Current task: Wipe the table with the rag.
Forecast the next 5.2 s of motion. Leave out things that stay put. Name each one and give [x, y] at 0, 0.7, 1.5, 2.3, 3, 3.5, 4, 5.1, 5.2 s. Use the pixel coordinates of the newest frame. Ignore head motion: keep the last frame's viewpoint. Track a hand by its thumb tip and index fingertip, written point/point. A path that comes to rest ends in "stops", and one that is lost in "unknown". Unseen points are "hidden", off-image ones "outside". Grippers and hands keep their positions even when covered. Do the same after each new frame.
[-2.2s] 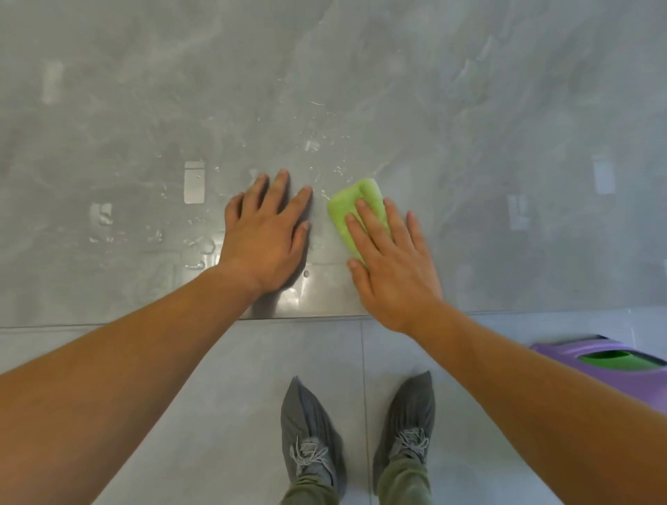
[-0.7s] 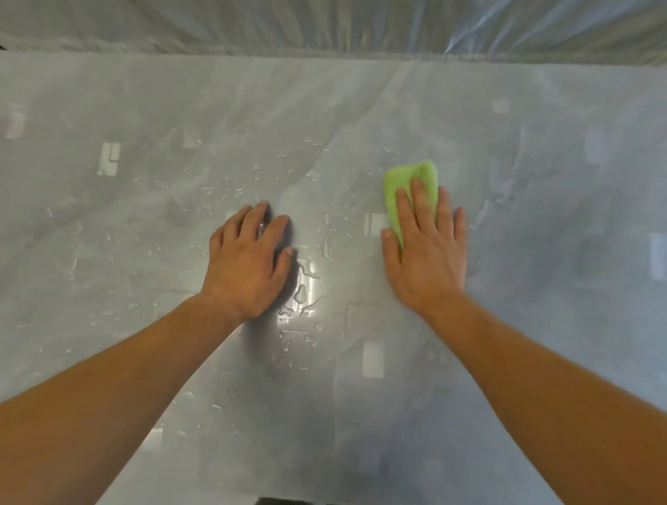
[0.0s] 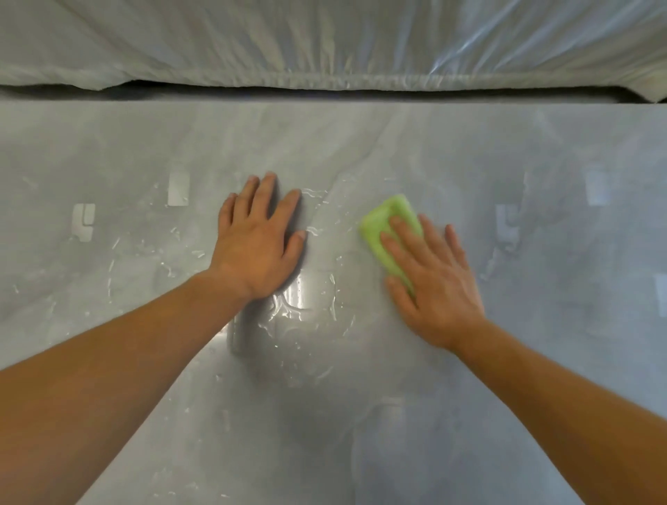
green cleaning rag: [397, 236] [365, 171] [323, 157] [358, 216] [278, 211] [339, 258] [364, 262] [249, 253] [261, 273]
left hand: [300, 229]/[292, 191] [298, 228]/[293, 194] [296, 233]/[278, 186] [290, 241]/[273, 192] [270, 281]/[244, 229] [266, 302]/[247, 259] [256, 325]/[249, 288] [221, 361]/[211, 311] [221, 367]/[210, 316]
right hand: [392, 271]/[386, 232] [358, 207]/[357, 172] [328, 194]/[316, 162] [357, 255]/[350, 219] [277, 254]/[270, 216] [342, 300]/[331, 261] [358, 301]/[354, 260] [243, 296]/[244, 250] [266, 314]/[256, 273]

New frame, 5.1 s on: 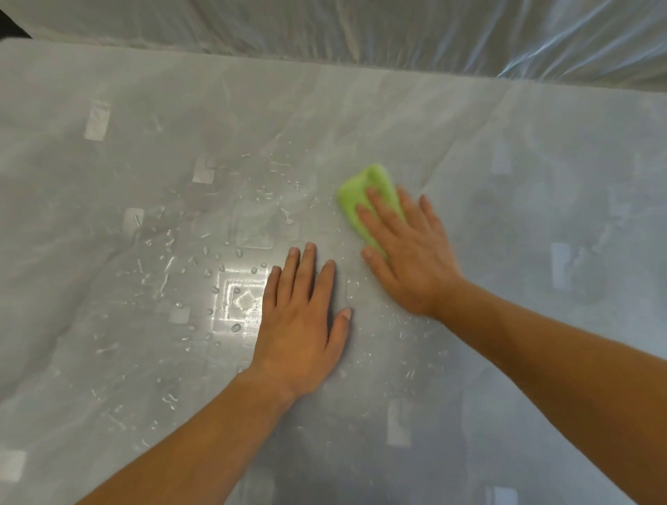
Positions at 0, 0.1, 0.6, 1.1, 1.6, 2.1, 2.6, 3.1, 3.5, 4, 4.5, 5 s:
green cleaning rag: [374, 204] [381, 225] [451, 256] [437, 302] [357, 254] [384, 311] [459, 343] [402, 290] [373, 277] [361, 430] [373, 439] [374, 454]
left hand: [347, 304]/[330, 258] [346, 310]/[329, 263] [344, 320]/[330, 270] [335, 339]/[327, 288] [317, 354]/[307, 305] [339, 385]/[329, 336] [341, 400]/[327, 349] [324, 412]/[311, 357] [297, 422]/[287, 367] [320, 415]/[315, 370] [372, 404]/[346, 398] [379, 424]/[352, 406]
right hand: [367, 244]/[364, 203] [386, 265]/[372, 227] [436, 289]/[442, 248] [406, 335]/[425, 289] [345, 299]/[348, 253] [390, 356]/[376, 311] [452, 388]/[446, 338] [382, 325]/[389, 280] [361, 318]/[364, 273] [359, 460]/[357, 402] [369, 432]/[395, 395] [368, 446]/[391, 423]

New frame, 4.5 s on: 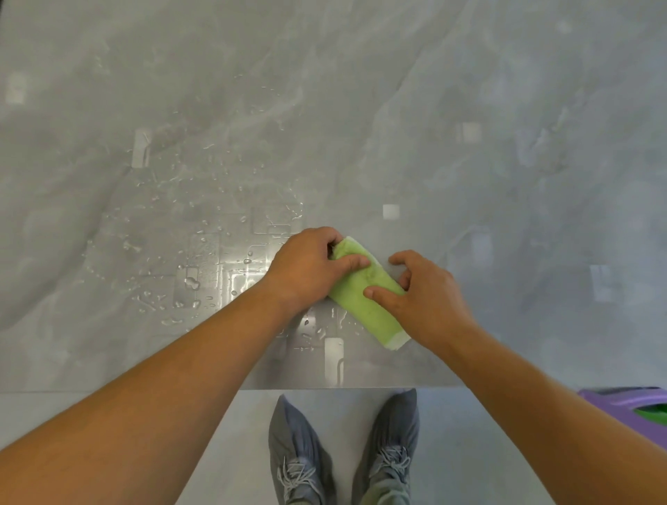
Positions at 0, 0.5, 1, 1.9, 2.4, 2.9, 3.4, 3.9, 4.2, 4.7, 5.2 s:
green cleaning rag: [370, 293] [370, 291] [362, 289] [359, 314] [377, 326] [350, 340] [335, 223] [311, 196] [361, 144] [352, 81] [330, 63]
left hand: [366, 258]/[344, 260] [372, 257]/[348, 253] [350, 242]/[345, 257] [294, 304]/[298, 279] [314, 332]/[308, 298] [283, 323]/[284, 296] [213, 248]/[213, 220] [209, 177]/[215, 149] [219, 155]/[215, 120] [236, 121]/[223, 93] [239, 93]/[226, 68]
right hand: [366, 286]/[387, 263] [365, 287]/[384, 272] [365, 326]/[379, 297] [348, 336]/[339, 294] [366, 351]/[350, 314] [338, 363]/[324, 322] [313, 235]/[319, 198] [295, 210]/[297, 174] [342, 149]/[354, 119] [334, 89]/[343, 58] [314, 77]/[317, 49]

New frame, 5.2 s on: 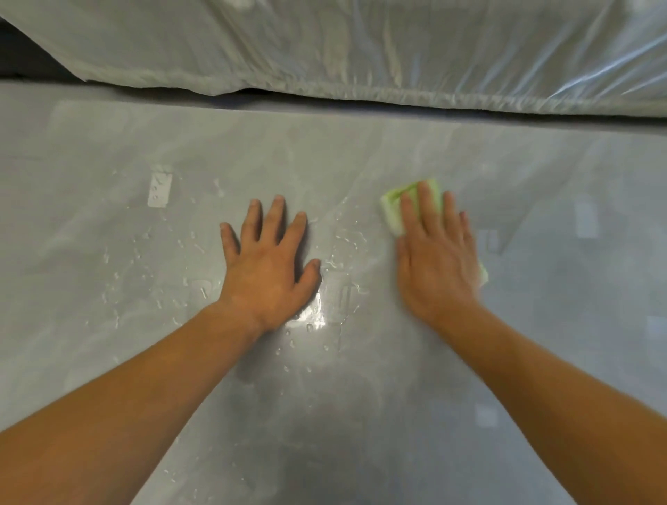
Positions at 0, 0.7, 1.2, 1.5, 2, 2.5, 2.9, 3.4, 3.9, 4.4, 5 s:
green cleaning rag: [423, 221] [416, 190] [379, 143] [348, 159] [374, 169] [368, 222] [362, 236] [384, 252] [374, 305] [311, 239] [267, 310]
left hand: [316, 260]/[299, 213] [307, 257]/[300, 208] [304, 253]/[299, 207] [296, 246]/[295, 203] [265, 261]/[265, 227] [252, 266]/[258, 231] [237, 304]/[243, 263] [219, 341]/[220, 297] [214, 360]/[220, 317] [199, 368]/[213, 315] [198, 370]/[200, 318]
right hand: [404, 237]/[408, 198] [404, 206]/[400, 171] [365, 157]/[365, 121] [342, 174]/[333, 142] [362, 181]/[363, 145] [348, 237]/[361, 199] [346, 248]/[358, 208] [363, 265]/[379, 226] [357, 324]/[366, 279] [294, 254]/[302, 213] [258, 335]/[255, 292]

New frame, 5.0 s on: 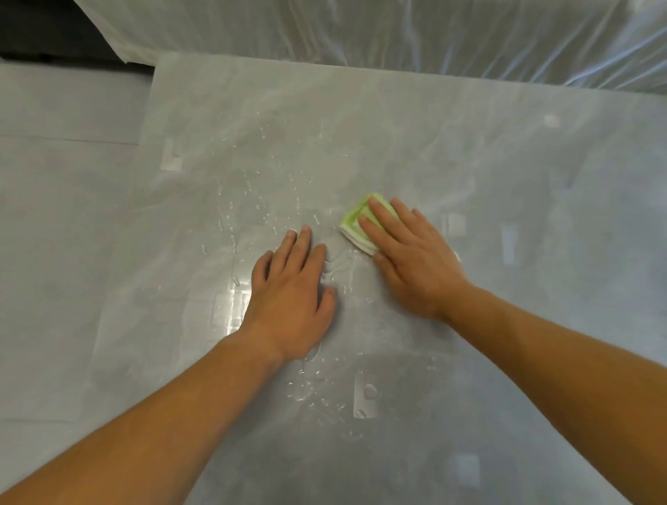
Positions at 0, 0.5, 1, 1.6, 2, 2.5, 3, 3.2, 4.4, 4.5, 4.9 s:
green cleaning rag: [382, 231] [405, 259] [425, 295] [387, 375] [446, 400] [347, 405] [312, 432] [343, 381] [342, 306] [375, 248] [362, 230]
left hand: [332, 279]/[323, 237] [304, 317]/[291, 266] [302, 320]/[294, 271] [301, 432]/[298, 375] [301, 427]/[298, 374] [253, 422]/[250, 368] [229, 419]/[248, 370] [228, 411]/[239, 366] [247, 276]/[244, 235] [250, 248]/[245, 207] [256, 222]/[248, 187]
right hand: [379, 251]/[365, 218] [394, 278]/[391, 240] [411, 310]/[420, 269] [372, 399]/[371, 351] [424, 423]/[437, 369] [331, 433]/[333, 382] [305, 463]/[292, 416] [330, 405]/[330, 356] [336, 329]/[327, 291] [362, 269]/[363, 231] [358, 253]/[348, 218]

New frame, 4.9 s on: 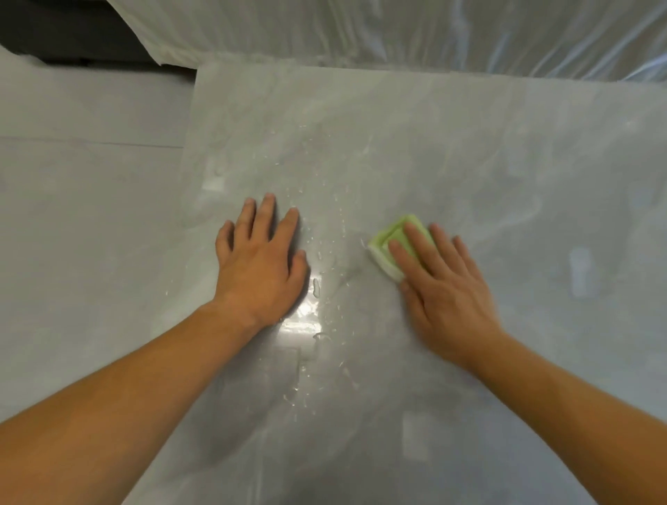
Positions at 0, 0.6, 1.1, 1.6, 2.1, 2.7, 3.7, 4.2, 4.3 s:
green cleaning rag: [412, 256] [414, 167] [405, 114] [356, 111] [353, 85] [327, 174] [368, 206] [327, 222] [313, 287]
left hand: [301, 250]/[291, 209] [310, 177]/[297, 134] [309, 177]/[298, 134] [307, 174]/[296, 131] [300, 176]/[284, 136] [282, 214]/[271, 176] [264, 281]/[265, 243] [247, 331]/[242, 283] [246, 345]/[240, 297]
right hand: [407, 282]/[396, 243] [404, 184]/[402, 150] [390, 131]/[392, 98] [353, 126]/[343, 101] [344, 101]/[340, 71] [331, 196]/[314, 164] [360, 226]/[359, 189] [315, 243]/[312, 204] [312, 317]/[294, 277]

